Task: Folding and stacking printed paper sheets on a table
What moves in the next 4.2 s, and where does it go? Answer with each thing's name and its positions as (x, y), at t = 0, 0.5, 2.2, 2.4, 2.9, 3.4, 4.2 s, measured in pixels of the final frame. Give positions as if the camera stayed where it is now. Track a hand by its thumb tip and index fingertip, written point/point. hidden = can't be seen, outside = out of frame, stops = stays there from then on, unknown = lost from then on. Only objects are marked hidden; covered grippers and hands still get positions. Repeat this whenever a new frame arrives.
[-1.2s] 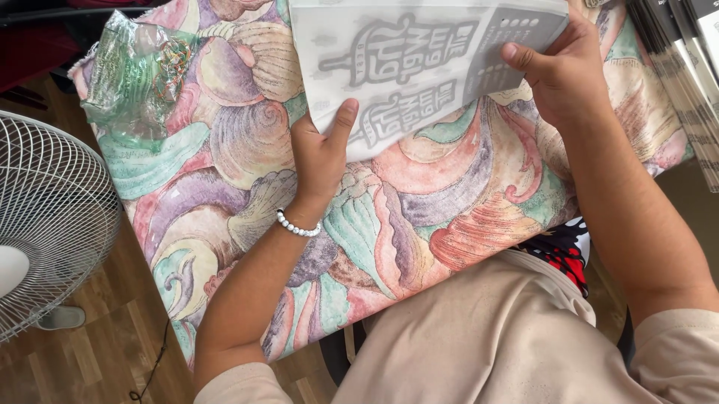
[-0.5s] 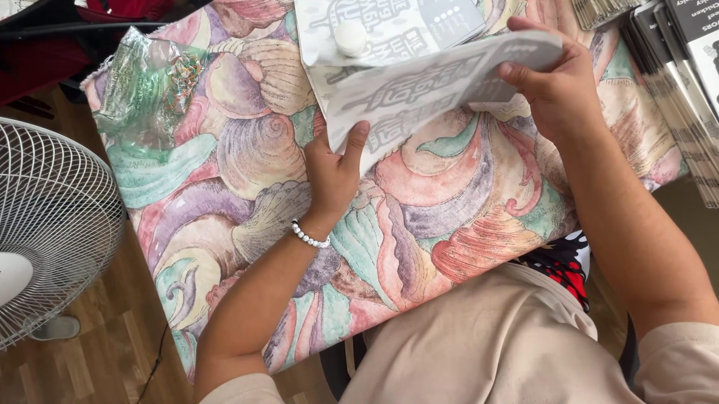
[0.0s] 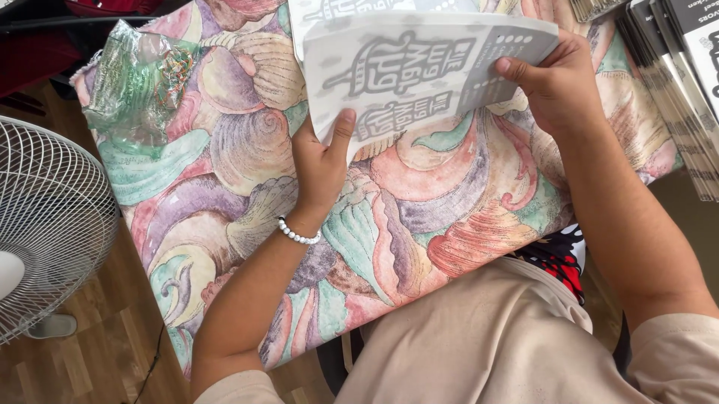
white paper sheet with gray printed logos: (425, 79) (429, 91) (456, 152) (467, 175) (464, 173) (461, 175) (451, 174)
left hand: (350, 114)/(349, 99) (345, 107)/(354, 93) (388, 189)/(388, 206) (359, 152)/(336, 118) (378, 122)/(381, 115) (377, 118)/(379, 114) (375, 117)/(381, 115)
right hand: (497, 68)/(504, 44) (495, 72)/(518, 32) (442, 66)/(438, 72) (431, 111)/(428, 113) (429, 110)/(423, 110) (470, 101)/(463, 108) (480, 115)/(437, 115)

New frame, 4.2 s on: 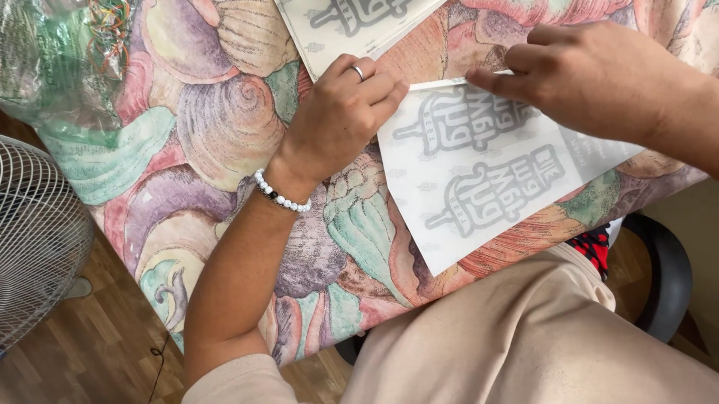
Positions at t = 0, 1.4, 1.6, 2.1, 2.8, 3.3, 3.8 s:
white paper sheet with gray printed logos: (494, 160) (506, 160) (513, 159) (512, 154) (508, 159) stops
left hand: (395, 88)/(403, 85) (437, 132)/(438, 86) (436, 135)/(439, 86) (435, 137)/(446, 78) (442, 137)/(473, 78) (442, 138)/(473, 75) (438, 138)/(466, 77)
right hand: (537, 75)/(476, 75) (526, 79)/(457, 79) (574, 66)/(512, 61) (617, 57)/(556, 54) (613, 57)/(515, 67) (676, 55)/(642, 52) (532, 82)/(530, 80)

